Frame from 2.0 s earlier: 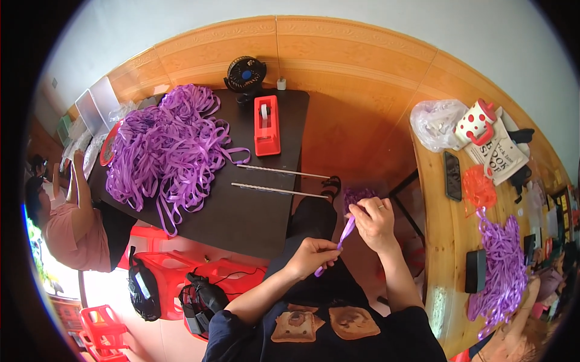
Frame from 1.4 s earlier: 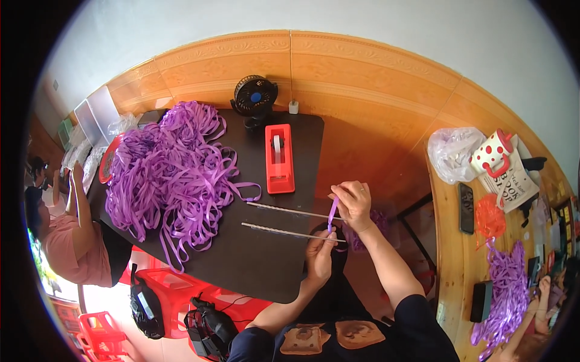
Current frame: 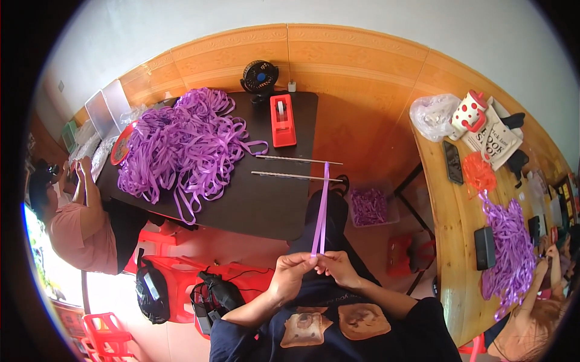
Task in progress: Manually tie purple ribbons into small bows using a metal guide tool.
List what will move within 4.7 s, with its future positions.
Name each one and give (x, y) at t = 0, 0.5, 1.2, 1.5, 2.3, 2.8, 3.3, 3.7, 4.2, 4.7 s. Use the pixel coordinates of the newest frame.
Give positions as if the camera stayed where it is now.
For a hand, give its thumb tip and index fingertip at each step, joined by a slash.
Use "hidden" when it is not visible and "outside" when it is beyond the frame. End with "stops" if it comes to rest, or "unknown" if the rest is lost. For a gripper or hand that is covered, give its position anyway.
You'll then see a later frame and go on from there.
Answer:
purple ribbon loop: (322, 211) (323, 215) (325, 213) (326, 212) (326, 211) (328, 204) (328, 196) (332, 200) (329, 154) (330, 176)
left hand: (314, 261)/(321, 260) (320, 244)/(321, 243) (326, 231)/(324, 223) (328, 223)/(327, 217) (326, 222)/(326, 220) (326, 222)/(328, 220) (328, 230)/(330, 227) (325, 242)/(333, 239) (332, 199)/(334, 193) (330, 176)/(326, 165)
right hand: (318, 259)/(315, 264) (311, 273)/(310, 276) (314, 274)/(317, 277) (314, 274)/(319, 274) (319, 272)/(327, 270) (343, 203)/(338, 195) (329, 209)/(326, 203) (330, 191)/(327, 182) (328, 139)/(329, 142) (324, 172)/(324, 175)

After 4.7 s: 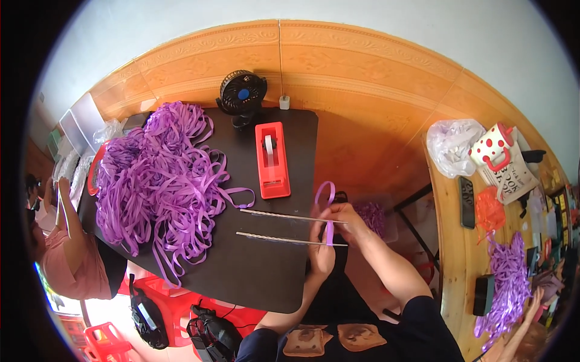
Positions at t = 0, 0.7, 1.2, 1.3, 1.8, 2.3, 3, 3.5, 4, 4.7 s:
purple ribbon loop: (329, 223) (325, 228) (324, 241) (324, 245) (323, 245) (323, 244) (328, 253) (331, 222) (330, 226) (321, 226)
left hand: (329, 227)/(325, 213) (326, 242)/(331, 237) (327, 257)/(328, 246) (327, 266)/(329, 256) (321, 280)/(325, 276) (322, 282)/(325, 282) (326, 299)/(329, 296) (332, 261)/(333, 250) (329, 230)/(321, 215) (322, 229)/(326, 224)
right hand: (321, 215)/(322, 219) (333, 271)/(333, 261) (324, 300)/(323, 290) (324, 303)/(321, 291) (321, 307)/(319, 286) (334, 274)/(328, 269) (329, 285)/(325, 285) (331, 205)/(333, 206) (327, 216)/(325, 216) (322, 248)/(322, 235)

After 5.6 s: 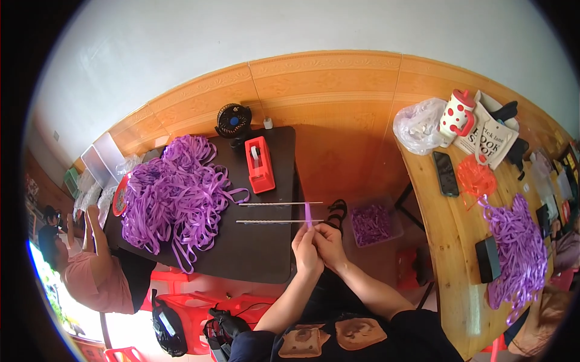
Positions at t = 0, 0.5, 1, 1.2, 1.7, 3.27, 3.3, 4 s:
left hand: (309, 227)/(314, 222) (288, 215)/(314, 220) (285, 215)/(320, 221) (287, 215)/(322, 221) (288, 212)/(323, 219) (287, 218)/(320, 222) stops
right hand: (310, 231)/(308, 234) (313, 231)/(310, 233) (285, 176)/(285, 176) (265, 167)/(268, 173) (257, 161)/(260, 166) (319, 212)/(322, 212) stops

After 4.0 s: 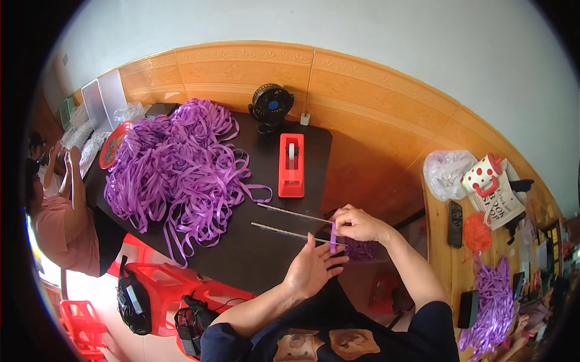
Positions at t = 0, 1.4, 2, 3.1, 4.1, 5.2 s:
purple ribbon loop: (333, 238) (332, 239) (333, 240) (334, 238) (330, 243) (385, 233)
right hand: (336, 235)/(341, 235) (344, 236)/(339, 235) (328, 235)/(322, 235) (334, 233)/(339, 210) (336, 226)/(329, 211) (388, 221)/(383, 218)

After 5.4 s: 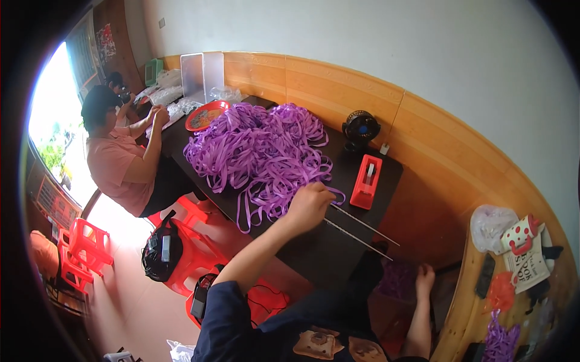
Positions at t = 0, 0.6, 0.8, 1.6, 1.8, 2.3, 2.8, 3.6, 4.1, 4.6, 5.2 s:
purple ribbon loop: (337, 195) (336, 183) (320, 137) (286, 69) (294, 66) (282, 68) (298, 99) (308, 122) (405, 281) (385, 292) (394, 287)
left hand: (329, 203)/(334, 200) (331, 187)/(332, 186) (322, 122)/(323, 126) (290, 22)/(293, 26) (288, 8)/(289, 13) outside/(293, 5) outside/(291, 0) (307, 96)/(314, 100) (375, 280)/(385, 282) (389, 290)/(389, 293) (397, 288)/(398, 294)
right hand: (420, 269)/(423, 264) (399, 278)/(401, 274) (398, 279)/(400, 275) (396, 287)/(397, 284) (395, 287)/(396, 284) (385, 273)/(385, 268) (280, 175)/(290, 148) (323, 159)/(337, 124) (436, 279)/(439, 274) (393, 291)/(398, 284) (399, 281)/(400, 276)

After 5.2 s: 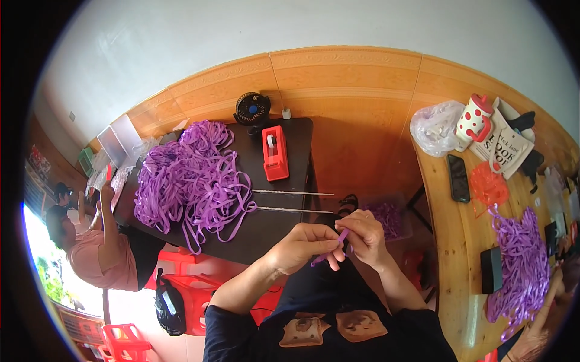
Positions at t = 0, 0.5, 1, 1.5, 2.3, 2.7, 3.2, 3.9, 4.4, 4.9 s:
purple ribbon loop: (339, 240) (335, 235) (323, 231) (320, 219) (328, 222) (337, 228) (335, 251) (334, 261) (330, 269) (341, 249)
left hand: (335, 241)/(342, 246) (317, 248)/(328, 254) (290, 219)/(306, 215) (309, 195)/(298, 156) (303, 194)/(305, 167) (317, 202)/(324, 184) (335, 248)/(345, 239) (331, 253)/(338, 260) (336, 263)/(338, 269) (334, 252)/(339, 245)
right hand: (346, 230)/(341, 226) (350, 223)/(347, 220) (340, 246)/(336, 243) (341, 264)/(337, 260) (353, 269)/(348, 263) (356, 270)/(354, 263) (345, 247)/(341, 239) (345, 256)/(341, 252) (343, 263)/(341, 258) (349, 244)/(346, 242)

